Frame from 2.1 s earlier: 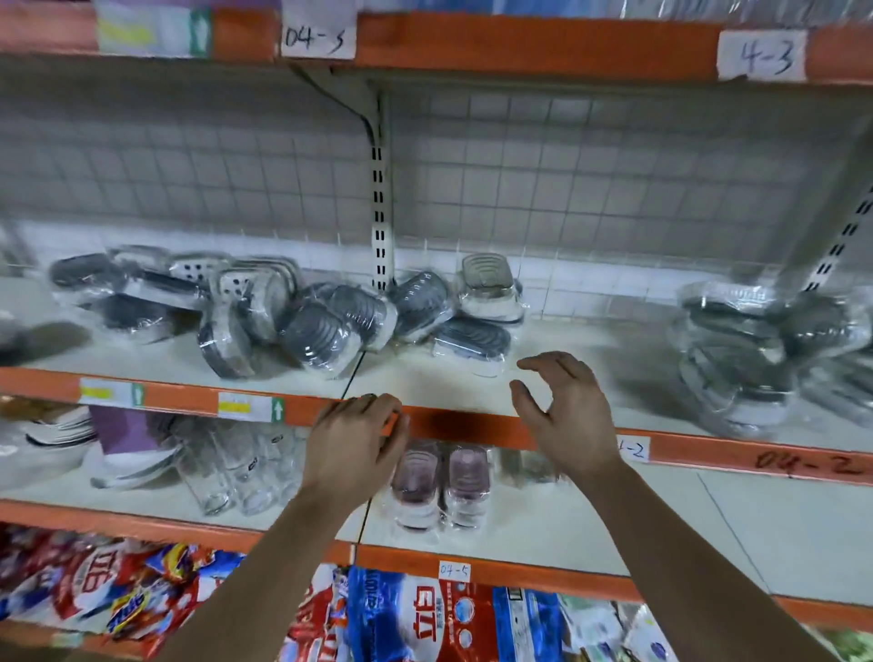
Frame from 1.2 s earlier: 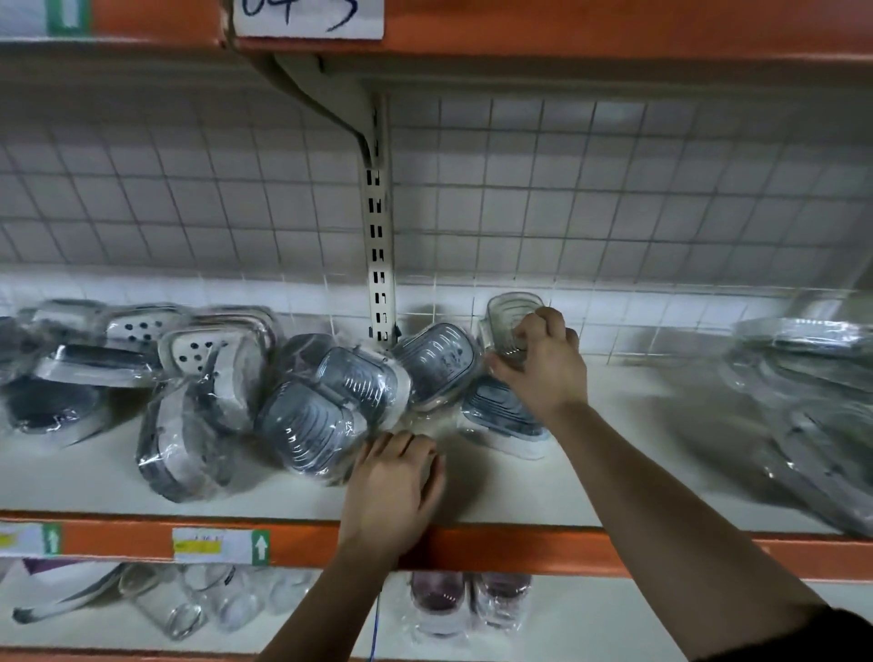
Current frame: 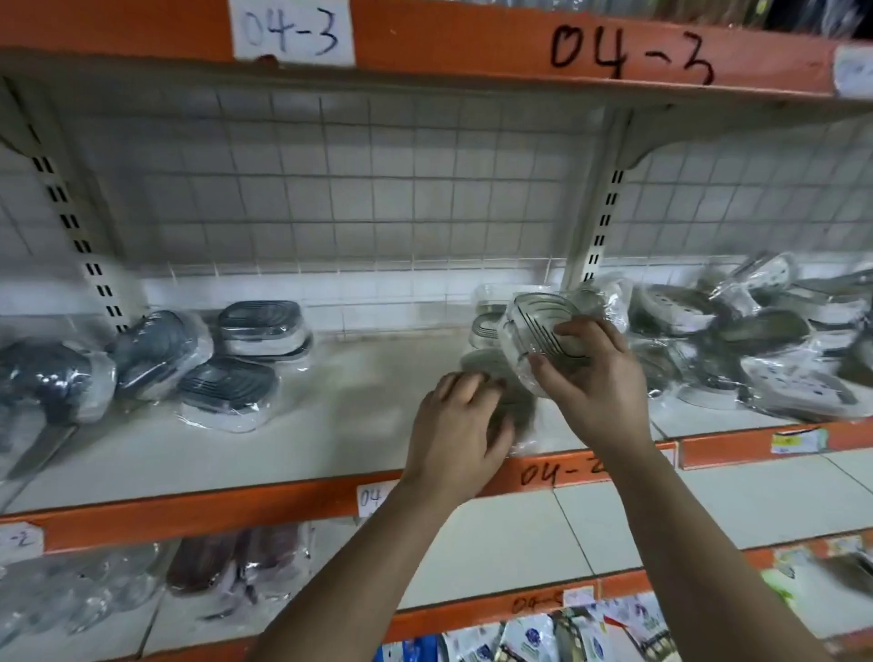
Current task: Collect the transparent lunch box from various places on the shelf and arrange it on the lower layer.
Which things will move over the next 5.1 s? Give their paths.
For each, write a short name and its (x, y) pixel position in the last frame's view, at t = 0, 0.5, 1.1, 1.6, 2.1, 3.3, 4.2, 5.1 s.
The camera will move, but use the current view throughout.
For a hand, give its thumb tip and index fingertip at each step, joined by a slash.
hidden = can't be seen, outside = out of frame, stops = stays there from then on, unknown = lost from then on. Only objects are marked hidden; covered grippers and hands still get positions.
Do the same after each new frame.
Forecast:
transparent lunch box: (548, 338) (596, 377) (552, 478) (463, 636) (443, 623) (432, 536) stops
transparent lunch box: (496, 382) (498, 385) (416, 501) outside (376, 608) (382, 553) stops
left hand: (507, 413)/(498, 393) (533, 412)/(498, 387) (438, 552)/(414, 500) outside (396, 628)/(376, 604) (365, 617)/(346, 599) (382, 622)/(377, 613) (514, 408)/(502, 403)
right hand: (535, 354)/(552, 332) (590, 390)/(600, 369) (542, 509)/(560, 475) outside/(475, 635) (438, 654)/(451, 627) (421, 553)/(434, 538) (459, 589)/(462, 577) (628, 416)/(620, 409)

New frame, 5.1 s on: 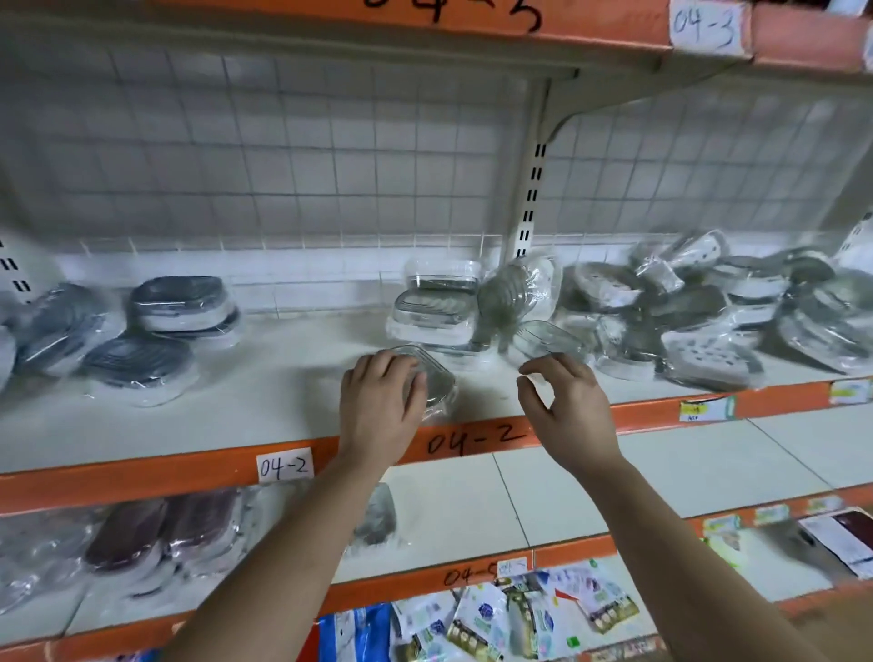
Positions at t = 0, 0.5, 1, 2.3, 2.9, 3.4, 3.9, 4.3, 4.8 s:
transparent lunch box: (420, 379) (418, 377) (419, 374) (409, 390) (260, 587) (275, 610) (309, 488) (311, 465) (299, 475)
transparent lunch box: (434, 317) (434, 317) (434, 312) (521, 377) (429, 556) (370, 572) (373, 519) (375, 514) (360, 500)
left hand: (416, 376)/(411, 373) (429, 385)/(409, 372) (436, 386)/(414, 367) (439, 405)/(404, 384) (316, 611)/(290, 551) (310, 640)/(288, 611) (330, 494)/(306, 486) (337, 469)/(313, 453) (320, 538)/(319, 536)
right hand: (526, 382)/(522, 376) (477, 345)/(472, 321) (442, 339)/(447, 310) (521, 393)/(541, 380) (440, 589)/(472, 563) (384, 594)/(404, 569) (389, 536)/(406, 518) (392, 532)/(407, 515) (378, 519)/(391, 503)

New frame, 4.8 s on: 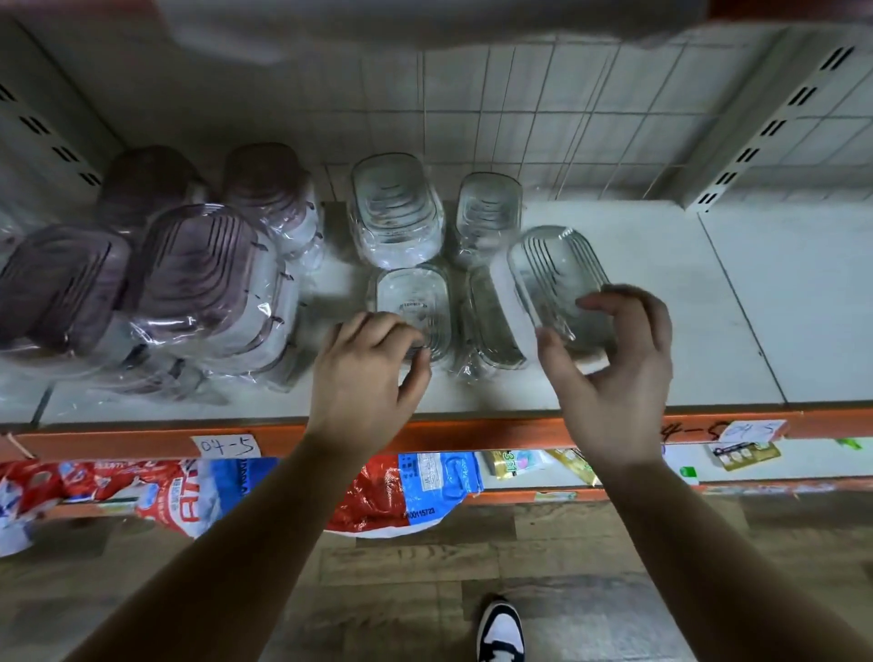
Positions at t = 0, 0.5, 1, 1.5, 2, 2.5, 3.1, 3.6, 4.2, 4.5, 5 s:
transparent lunch box: (557, 292) (483, 201) (511, 207) stops
left hand: (420, 347)/(415, 342) (433, 360)/(415, 350) (443, 381)/(427, 341) outside/(541, 612) unknown
right hand: (546, 333)/(574, 306) (467, 206)/(496, 191) (520, 334)/(531, 289) unknown

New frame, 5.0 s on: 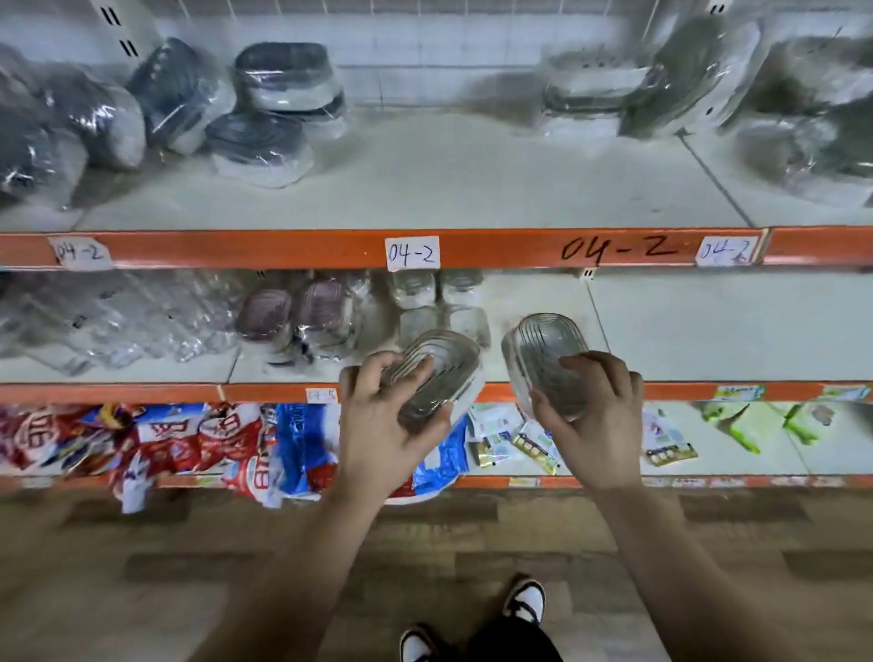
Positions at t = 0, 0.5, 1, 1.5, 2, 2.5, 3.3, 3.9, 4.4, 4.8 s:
transparent lunch box: (436, 375) (411, 346) (420, 322) stops
transparent lunch box: (548, 362) (498, 377) (502, 377) (487, 339) (466, 322) (477, 330) stops
transparent lunch box: (678, 75) (678, 75) (678, 75) (678, 75) (678, 75) (678, 75) (678, 75) (678, 75) (689, 81) (686, 134)
left hand: (446, 402)/(430, 362) (425, 357)/(406, 342) (439, 330)/(417, 324) (413, 386)/(405, 389) (411, 382)/(406, 385) (425, 404)/(415, 409) (576, 212)/(561, 212) (592, 170)/(565, 178) (590, 171)/(561, 177) (597, 170)/(563, 176)
right hand: (541, 390)/(560, 367) (491, 392)/(509, 378) (499, 389)/(514, 377) (481, 348)/(497, 341) (461, 334)/(471, 321) (501, 384)/(502, 368) (696, 209)/(696, 201) (741, 67)/(754, 30) (715, 71)/(745, 47) (722, 127)/(737, 95)

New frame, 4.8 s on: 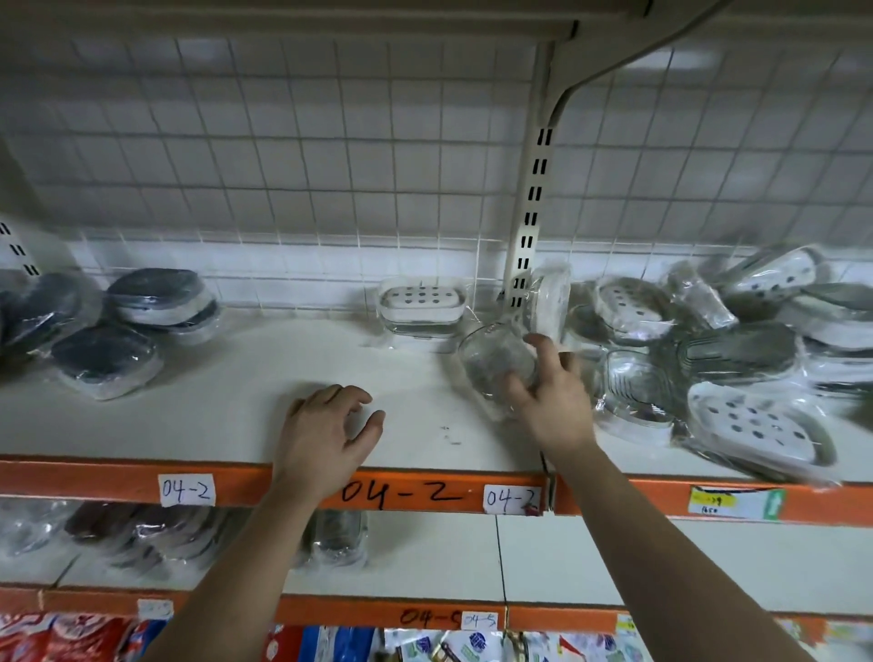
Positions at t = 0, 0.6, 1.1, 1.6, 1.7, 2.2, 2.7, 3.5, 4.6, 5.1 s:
transparent lunch box: (496, 364) (492, 374) (492, 374) (494, 377) (495, 377) (496, 389) (422, 473) (334, 646) (354, 547) (333, 498)
transparent lunch box: (421, 303) (426, 303) (421, 290) (379, 373) (381, 382) (386, 386) (291, 465) (213, 648) (291, 452) (274, 464)
left hand: (378, 412)/(369, 405) (413, 339)/(411, 289) (415, 318)/(392, 290) (357, 369)/(339, 364) (362, 374)/(349, 363) (411, 420)/(385, 382) (305, 512)/(304, 440) outside/(230, 628) (311, 457)/(280, 444) (269, 533)/(269, 520)
right hand: (507, 371)/(526, 339) (478, 399)/(510, 376) (481, 398)/(508, 374) (476, 400)/(509, 370) (477, 400)/(508, 370) (488, 407)/(502, 378) (407, 504)/(444, 458) outside/(368, 639) (357, 569)/(381, 546) (331, 509)/(353, 494)

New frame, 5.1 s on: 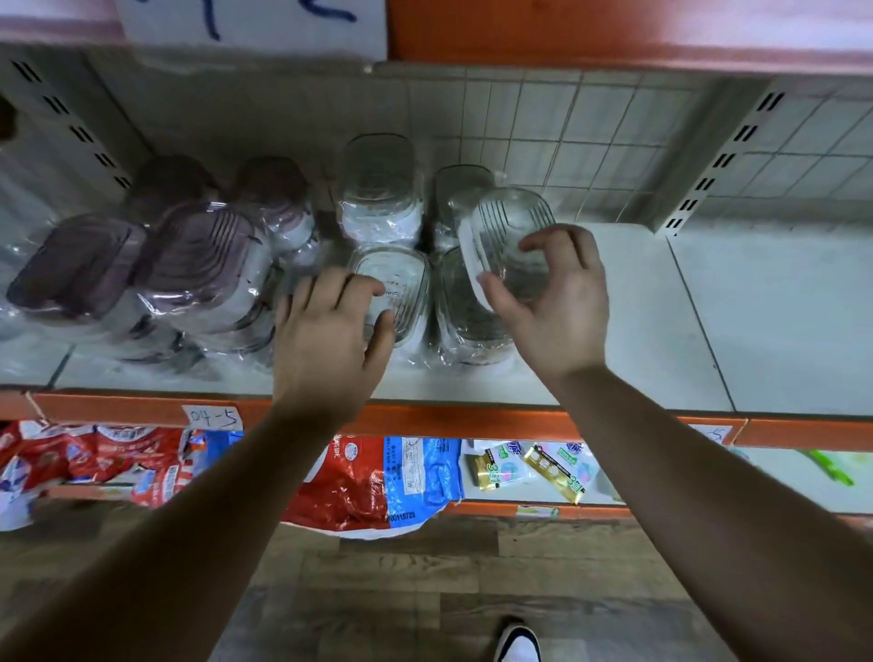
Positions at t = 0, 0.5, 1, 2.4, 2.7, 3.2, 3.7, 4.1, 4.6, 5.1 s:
transparent lunch box: (509, 246) (465, 176) (484, 191) stops
transparent lunch box: outside outside outside outside outside outside outside outside hidden (476, 442)
transparent lunch box: outside outside outside outside outside outside outside hidden hidden (799, 555)
left hand: (383, 311)/(373, 294) (369, 348)/(364, 331) (382, 426)/(373, 399) outside outside outside outside unknown
right hand: (488, 275)/(520, 252) (436, 199)/(471, 189) (514, 374)/(521, 329) unknown

